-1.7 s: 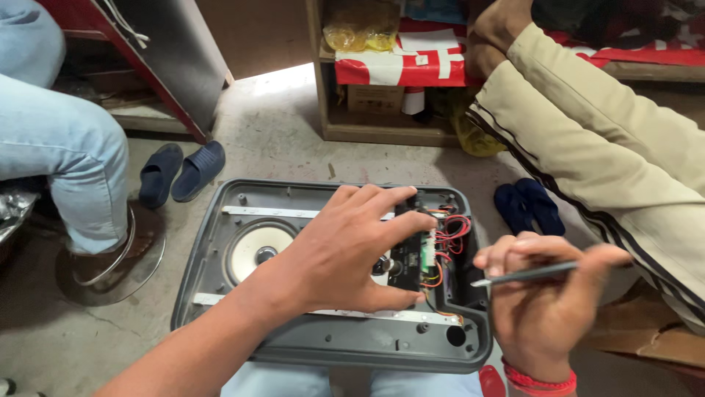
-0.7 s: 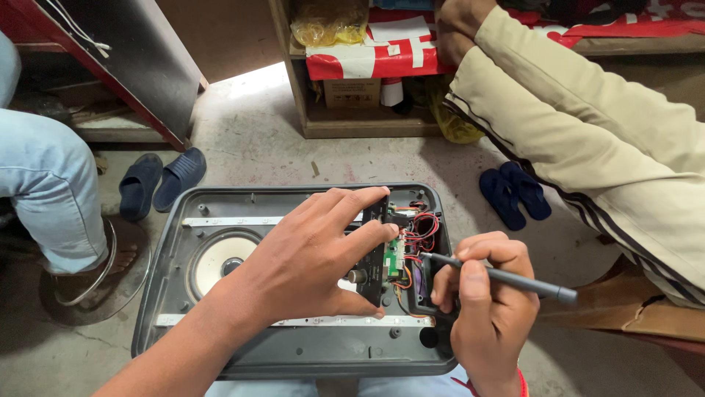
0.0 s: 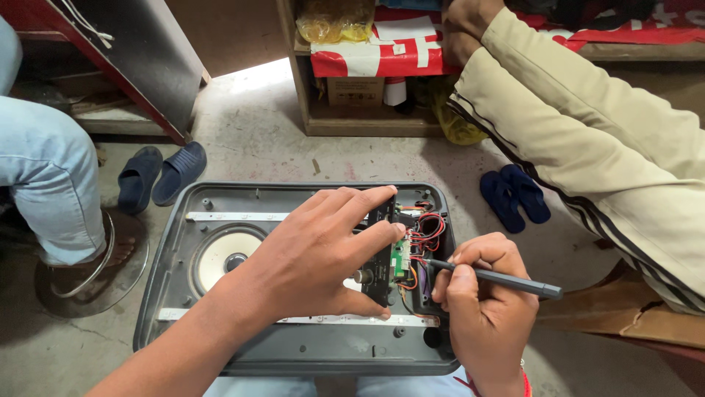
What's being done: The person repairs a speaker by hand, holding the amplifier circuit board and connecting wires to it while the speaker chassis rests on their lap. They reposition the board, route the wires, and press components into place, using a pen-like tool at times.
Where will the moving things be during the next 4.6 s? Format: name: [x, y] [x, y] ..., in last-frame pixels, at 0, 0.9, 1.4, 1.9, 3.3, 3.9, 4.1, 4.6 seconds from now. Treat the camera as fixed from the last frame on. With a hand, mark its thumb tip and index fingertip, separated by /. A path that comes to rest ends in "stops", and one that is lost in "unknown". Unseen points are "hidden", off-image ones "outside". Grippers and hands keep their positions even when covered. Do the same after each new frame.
dark pen-like screwdriver: [493, 277] [502, 274] [508, 277] [504, 279] [506, 274] [509, 271] [541, 287] [503, 268]
amplifier circuit board with black control panel: [387, 253] [396, 255] [401, 254] [401, 254] [402, 256] [400, 254] [397, 253] [390, 251]
left hand: [378, 319]/[395, 230] [393, 318]/[411, 228] [396, 316]/[420, 228] [400, 314]/[421, 229] [399, 320]/[423, 229] [398, 318]/[420, 229] [395, 317]/[417, 228] [389, 317]/[407, 228]
right hand: [462, 266]/[461, 265] [466, 263]/[466, 260] [474, 265]/[474, 264] [468, 267]/[468, 267] [475, 262]/[473, 262] [477, 259]/[479, 253] [511, 266]/[513, 259] [476, 258]/[475, 252]

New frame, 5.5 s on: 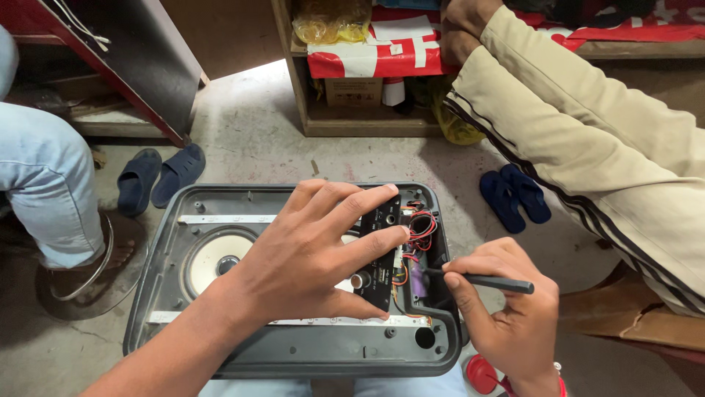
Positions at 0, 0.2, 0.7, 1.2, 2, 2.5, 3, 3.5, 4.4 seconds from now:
dark pen-like screwdriver: [481, 279] [482, 284] [487, 286] [496, 268] [643, 303] [648, 309] [626, 306] [520, 297] [466, 310]
left hand: [381, 323]/[402, 234] [380, 321]/[401, 232] [384, 318]/[402, 229] [383, 316]/[401, 229] [370, 317]/[390, 231] [368, 314]/[385, 230] [367, 314]/[386, 232] [372, 314]/[391, 230] [372, 314]/[392, 231]
right hand: [448, 275]/[454, 270] [449, 272]/[459, 266] [454, 269]/[465, 266] [463, 261]/[465, 262] [633, 297]/[607, 294] [645, 297]/[609, 294] [616, 294]/[589, 294] [503, 291]/[500, 283] [450, 310]/[447, 285]

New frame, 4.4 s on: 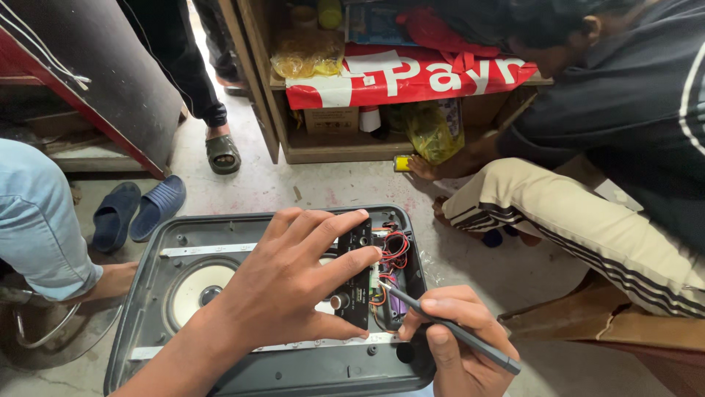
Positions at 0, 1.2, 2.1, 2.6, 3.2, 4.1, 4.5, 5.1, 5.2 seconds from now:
dark pen-like screwdriver: [452, 325] [453, 292] [445, 290] [447, 287] [458, 281] [464, 250] [459, 251] [451, 251] [451, 252]
left hand: [360, 337]/[375, 252] [363, 341]/[374, 252] [366, 342]/[376, 250] [367, 343]/[380, 249] [365, 346]/[379, 257] [371, 346]/[378, 254] [372, 347]/[378, 254] [376, 342]/[383, 248] [378, 344]/[385, 249]
right hand: [436, 326]/[431, 302] [440, 279]/[443, 276] [432, 279]/[432, 276] [431, 276]/[432, 272] [452, 265]/[445, 268] [433, 254]/[430, 247] [426, 262]/[425, 254] [418, 270]/[423, 265] [423, 271]/[426, 267]

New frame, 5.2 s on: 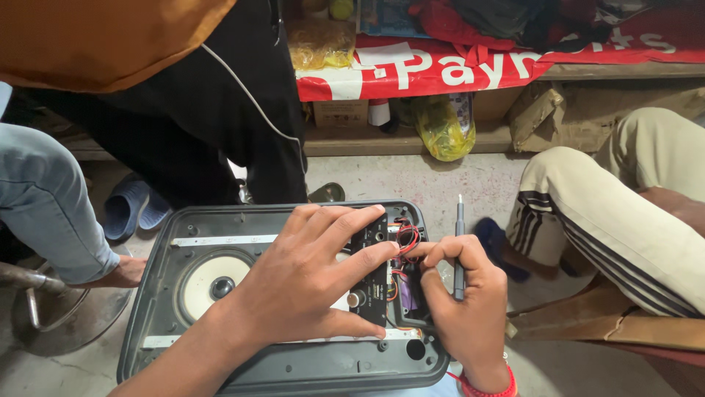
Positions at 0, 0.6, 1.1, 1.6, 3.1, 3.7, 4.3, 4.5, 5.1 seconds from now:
dark pen-like screwdriver: [459, 249] [457, 252] [473, 258] [497, 264] [484, 297] [430, 184] [445, 169] [453, 177] [544, 225]
amplifier circuit board with black control panel: [370, 271] [371, 274] [371, 274] [371, 274] [325, 289] [387, 243] [400, 230] [404, 232] [403, 257]
grey speaker chassis: [283, 300] [283, 300] [283, 300] [283, 300] [283, 300] [305, 279] [312, 273] [309, 279] [296, 293]
left hand: [384, 339]/[393, 245] [381, 342]/[389, 247] [376, 342]/[392, 234] [376, 338]/[393, 227] [327, 345]/[322, 237] [400, 290]/[393, 190] [411, 276]/[411, 179] [410, 285]/[412, 183] [404, 321]/[401, 196]
right hand: [430, 268]/[433, 263] [429, 266]/[437, 272] [420, 258]/[445, 256] [465, 251]/[474, 242] [494, 285]/[464, 275] [421, 190]/[411, 165] [439, 175]/[427, 149] [451, 183]/[436, 156] [531, 213]/[522, 206]

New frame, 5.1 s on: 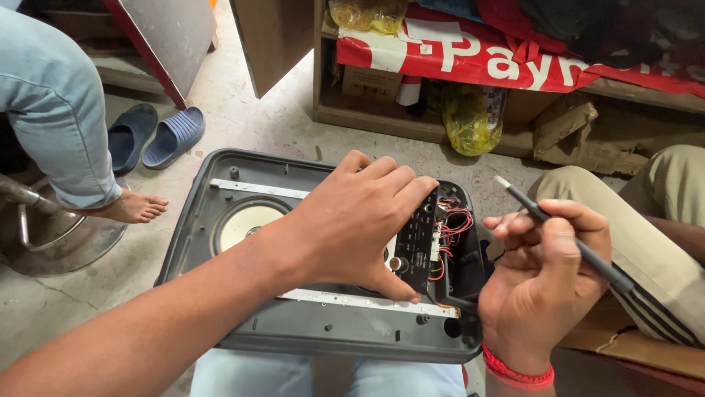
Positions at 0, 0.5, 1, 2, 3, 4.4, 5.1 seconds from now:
dark pen-like screwdriver: [565, 236] [585, 261] [585, 263] [516, 210] [589, 209] [541, 222] [528, 227]
amplifier circuit board with black control panel: [416, 243] [414, 248] [413, 244] [467, 248] [526, 242] [490, 254] [492, 253]
left hand: [405, 304]/[426, 182] [402, 314]/[424, 179] [393, 304]/[426, 171] [457, 336]/[489, 156] [435, 356]/[464, 246] [433, 346]/[446, 242] [425, 357]/[463, 294]
right hand: [554, 222]/[547, 213] [585, 245]/[554, 242] [583, 246]/[564, 235] [479, 304]/[501, 171] [544, 297]/[562, 177] [498, 314]/[513, 192] [498, 312]/[499, 192]

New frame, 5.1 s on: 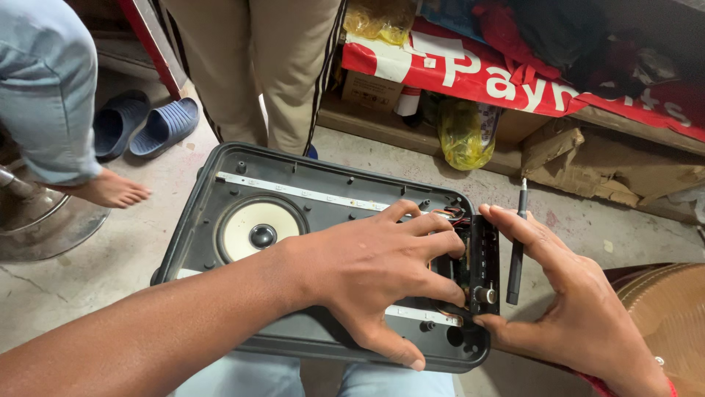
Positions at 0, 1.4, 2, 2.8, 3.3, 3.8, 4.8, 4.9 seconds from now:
dark pen-like screwdriver: [518, 243] [496, 237] [491, 234] [472, 204] [472, 204] [599, 284] [571, 295] [571, 304]
amplifier circuit board with black control panel: [481, 266] [474, 263] [478, 265] [474, 266] [471, 259] [461, 264] [459, 271] [458, 271]
left hand: [411, 367]/[452, 305] [414, 302]/[420, 262] [417, 306]/[423, 265] [412, 304]/[420, 268] [395, 297]/[446, 286] [382, 301]/[448, 282] [382, 310]/[447, 286] [385, 311]/[448, 287]
right hand: [484, 325]/[492, 207] [470, 319]/[469, 206] [479, 321]/[469, 211] [482, 322]/[459, 232] [477, 316]/[459, 222] [630, 275]/[567, 273] [623, 274]/[558, 329] [628, 288]/[556, 334]

